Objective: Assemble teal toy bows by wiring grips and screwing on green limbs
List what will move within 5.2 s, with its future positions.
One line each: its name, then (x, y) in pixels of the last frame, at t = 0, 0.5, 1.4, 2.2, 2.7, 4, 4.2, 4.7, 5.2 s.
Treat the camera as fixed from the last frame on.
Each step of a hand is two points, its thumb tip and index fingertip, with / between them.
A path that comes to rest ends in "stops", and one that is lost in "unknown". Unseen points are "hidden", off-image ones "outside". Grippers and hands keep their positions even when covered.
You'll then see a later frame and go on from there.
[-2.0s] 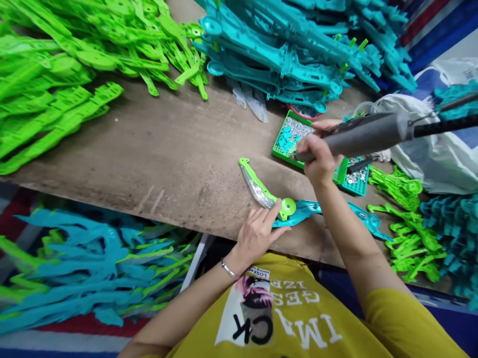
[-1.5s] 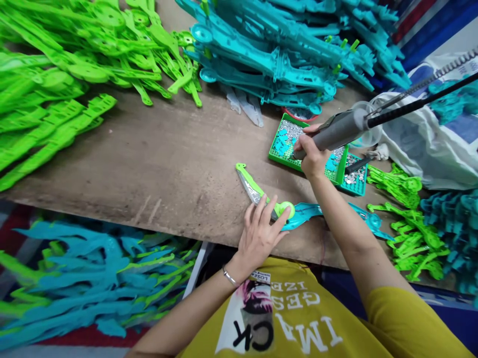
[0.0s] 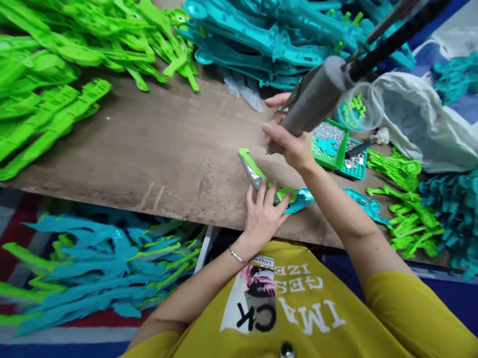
gray electric screwdriver: (312, 101) (356, 131) stops
teal toy bow body with green limb: (340, 197) (299, 192) (288, 189) (299, 190) (292, 189) (261, 197) (259, 195) (260, 191) (266, 192)
thin green bow limb: hidden hidden hidden outside (357, 194) (336, 205) (336, 205) (336, 205) (321, 209)
thin red and blue wire: hidden hidden (309, 233) (309, 233) (309, 233) (283, 240) (279, 241) (319, 185) (313, 173)
left hand: (287, 211)/(290, 193) (277, 205)/(278, 184) (243, 206)/(249, 178) (265, 207)/(283, 189) (297, 204)/(300, 177) (268, 200)/(271, 183) (265, 196)/(267, 182) (290, 207)/(284, 200) (330, 215)/(317, 218)
right hand: (258, 124)/(263, 121) (311, 174)/(320, 147) (407, 195)/(414, 183) (461, 194)/(434, 188) (357, 186)/(359, 194) (284, 255)/(277, 250) (297, 268)/(284, 260) (332, 204)/(336, 190) (331, 205)/(330, 192)

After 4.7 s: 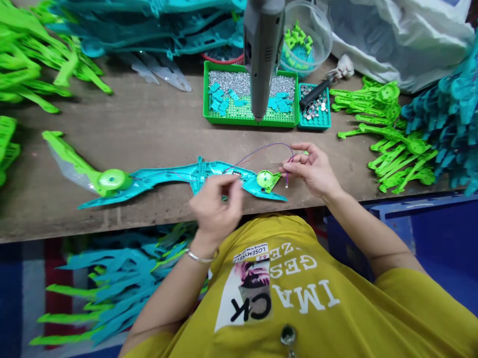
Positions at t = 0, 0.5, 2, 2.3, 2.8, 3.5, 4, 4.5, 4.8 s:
thin red and blue wire: (263, 147) (253, 136) (245, 140) (240, 143) (243, 140) (242, 142) (243, 139) stops
left hand: (238, 181)/(233, 176) (291, 176)/(281, 184) (293, 174)/(279, 182) (292, 178)/(280, 187) (290, 175)/(279, 184) (291, 177)/(281, 186) (289, 175)/(280, 178) (290, 173)/(278, 170) (288, 169)/(273, 163)
right hand: (284, 164)/(294, 148) (286, 165)/(286, 152) (272, 163)/(280, 161) (271, 157)/(277, 158) (279, 145)/(280, 147) (269, 151)/(272, 147) (282, 160)/(274, 153) (280, 157)/(286, 122) (280, 165)/(283, 154)

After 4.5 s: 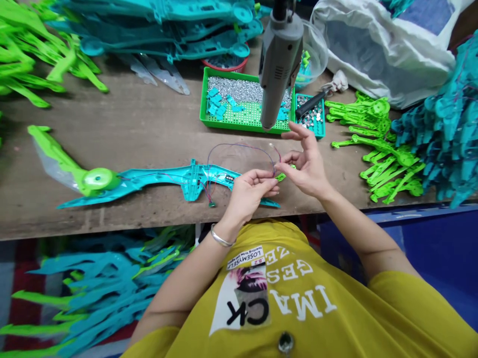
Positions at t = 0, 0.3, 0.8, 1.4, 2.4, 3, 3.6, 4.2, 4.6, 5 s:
thin red and blue wire: (240, 145) (239, 143) (244, 146) (240, 155) (240, 156) (271, 186) (278, 203) (267, 171) (267, 169) (266, 177)
left hand: (283, 181)/(272, 177) (281, 177)/(266, 170) (275, 182)/(271, 167) (271, 185)/(272, 182) (273, 190)/(281, 182) (272, 202)/(287, 190) (269, 190)/(277, 178) (272, 177)/(272, 171) (267, 179)/(267, 173) (277, 202)/(279, 195)
right hand: (273, 165)/(281, 130) (273, 172)/(276, 161) (279, 171)/(286, 163) (280, 176)/(277, 168) (281, 175)/(277, 175) (285, 182)/(274, 183) (287, 190)/(281, 186) (274, 175)/(272, 172) (275, 178)/(275, 174) (277, 179)/(272, 180)

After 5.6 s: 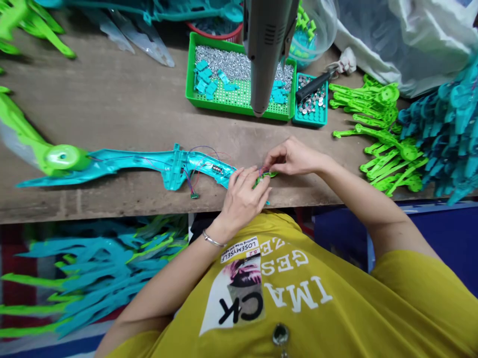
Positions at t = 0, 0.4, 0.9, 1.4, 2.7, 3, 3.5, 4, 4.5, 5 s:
thin red and blue wire: (259, 169) (260, 172) (261, 173) (260, 175) (263, 175) (265, 175) (264, 176) (264, 173) (264, 172) (271, 169)
left hand: (267, 188)/(270, 180) (264, 187)/(266, 184) (265, 189)/(274, 179) (265, 189)/(273, 183) (264, 187)/(264, 188) stops
right hand: (273, 170)/(266, 172) (275, 171)/(268, 175) (276, 170)/(270, 173) (272, 175)/(265, 175) (275, 174)/(270, 177) (277, 173)/(271, 177) (276, 172)/(270, 177) (275, 184)/(267, 172) (274, 180)/(264, 172) (286, 167)/(283, 170)

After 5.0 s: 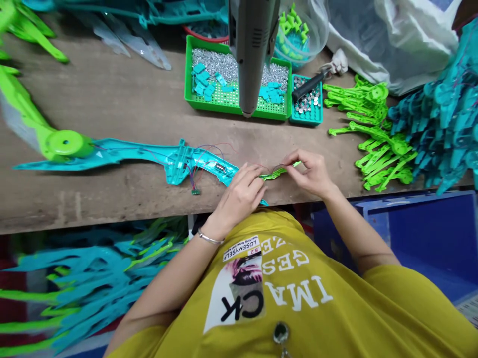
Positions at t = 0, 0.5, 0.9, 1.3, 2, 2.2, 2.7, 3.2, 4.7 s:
thin green bow limb: (275, 174) (283, 169) (280, 172) (282, 170) (285, 168) stops
thin red and blue wire: (270, 167) (279, 172) (278, 171) (279, 172) (283, 170) stops
left hand: (264, 187)/(265, 186) (276, 178)/(279, 169) (272, 181)/(276, 179) (266, 185)/(278, 178) (270, 184)/(279, 174) (271, 184)/(280, 173) stops
right hand: (285, 165)/(283, 168) (285, 177)/(279, 177) (283, 174)/(284, 179) (292, 172)/(291, 171) (295, 171)/(293, 168) (297, 168)/(295, 169) (295, 169)/(293, 165) (300, 166)/(296, 166) (299, 170)/(301, 159)

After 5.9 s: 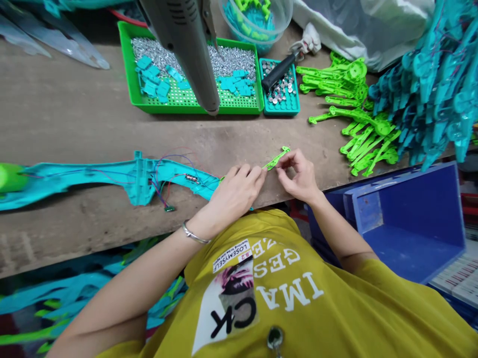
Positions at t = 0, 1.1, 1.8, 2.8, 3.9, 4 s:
thin green bow limb: (270, 165) (269, 166) (269, 166) (253, 177) stops
thin red and blue wire: (267, 167) (267, 167) (267, 167) (247, 180) stops
left hand: (256, 185)/(264, 171) (255, 184)/(265, 169) (256, 185)/(266, 171) (244, 185)/(244, 165) (241, 192)/(242, 189) (242, 190)/(241, 190)
right hand: (279, 169)/(281, 164) (278, 162)/(282, 154) (278, 166)/(273, 159) (264, 174)/(259, 173) (257, 176)/(251, 175) (257, 176)/(253, 178)

